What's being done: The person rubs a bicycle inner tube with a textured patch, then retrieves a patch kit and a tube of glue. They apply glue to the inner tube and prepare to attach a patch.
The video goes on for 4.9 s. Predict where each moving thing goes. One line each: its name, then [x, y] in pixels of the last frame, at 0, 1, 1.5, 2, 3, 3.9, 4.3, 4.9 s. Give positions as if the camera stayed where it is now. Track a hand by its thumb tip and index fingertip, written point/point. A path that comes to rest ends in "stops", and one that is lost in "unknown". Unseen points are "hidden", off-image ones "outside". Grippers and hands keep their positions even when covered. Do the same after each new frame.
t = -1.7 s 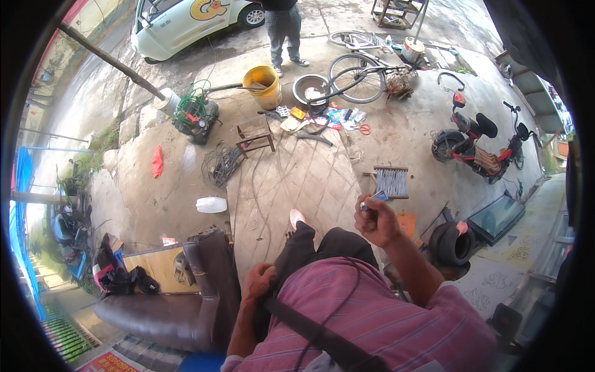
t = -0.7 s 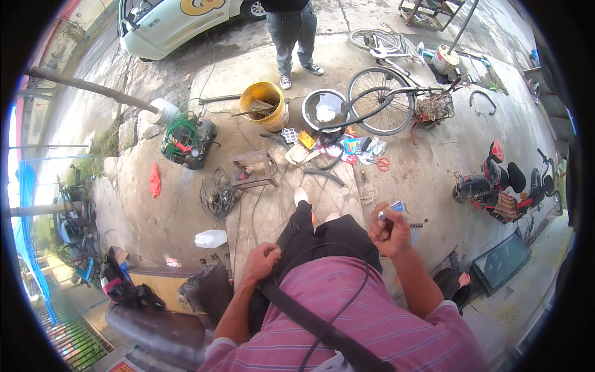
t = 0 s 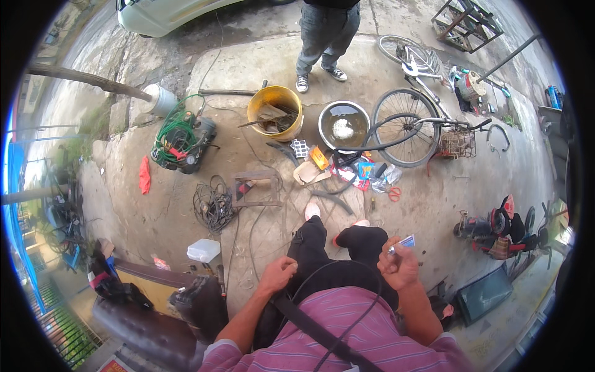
blue and silver glue tube: [402, 245] [414, 193] [389, 190] [384, 190] [386, 159] [384, 165] [378, 170] [377, 172]
red-handled scissors: [390, 193] [390, 193] [390, 193] [392, 191] [375, 166] [338, 166] [347, 174] [349, 180]
left hand: [295, 266]/[294, 265] [350, 219]/[350, 219] [349, 206]/[348, 205] [349, 211]/[347, 209] [367, 188]/[371, 187] [342, 161]/[351, 158] [355, 175]/[354, 166] [359, 181]/[361, 174]
right hand: [398, 247]/[395, 246] [410, 190]/[407, 194] [385, 193]/[385, 195] [384, 194]/[386, 189] [376, 168]/[380, 162] [384, 159]/[373, 165] [382, 163]/[373, 169] [381, 166]/[373, 172]

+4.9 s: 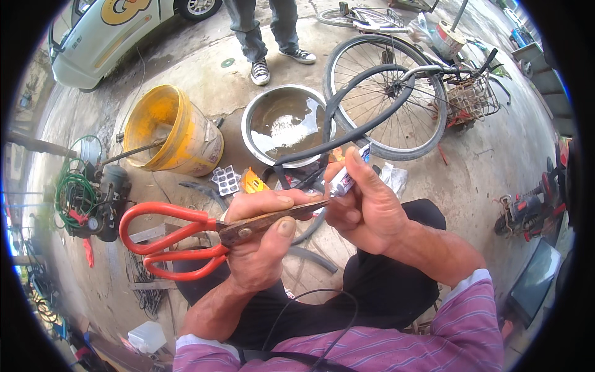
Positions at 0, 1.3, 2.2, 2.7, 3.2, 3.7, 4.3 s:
blue and silver glue tube: [349, 174] [333, 184] [332, 184] [335, 181] [338, 178] [332, 179] [338, 178]
red-handled scissors: [221, 234] [207, 235] [210, 240] [213, 244] [216, 235] [214, 240] [206, 202]
left hand: [286, 223]/[281, 197] [280, 220]/[262, 197] [281, 221]/[266, 203] [286, 222]/[272, 205] [295, 221]/[277, 203] [286, 219]/[269, 198] [257, 191]/[251, 170]
right hand: [355, 148]/[334, 178] [342, 162]/[318, 186] [339, 163]/[319, 190] [339, 163]/[318, 188] [340, 163]/[319, 187] [339, 158]/[323, 187] [353, 151]/[328, 186]

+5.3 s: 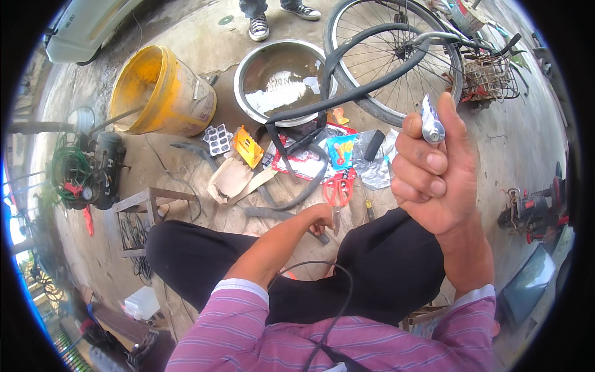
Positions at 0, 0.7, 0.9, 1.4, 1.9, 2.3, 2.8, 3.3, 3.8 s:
blue and silver glue tube: [431, 122] [318, 166] [301, 169] [216, 103] [181, 97] [169, 110] [204, 102] [248, 122] [283, 117]
black bicycle inner tube: [325, 104] [325, 104] [325, 104] [325, 104] [325, 104] [308, 108] [355, 81] [465, 97] [366, 27]
left hand: [334, 226]/[328, 228] [318, 171]/[331, 136] [308, 170]/[317, 142] [220, 118]/[232, 100] [185, 121]/[196, 99] [173, 132]/[181, 112] [203, 122]/[209, 105] [246, 135]/[260, 121] [272, 139]/[293, 122]
right hand: [442, 92]/[421, 128] [326, 129]/[307, 181] [309, 137]/[291, 190] [308, 103]/[294, 137] [272, 125]/[277, 135] [297, 106]/[296, 114] [381, 64]/[357, 72] [510, 82]/[493, 83] [408, 14]/[390, 24]

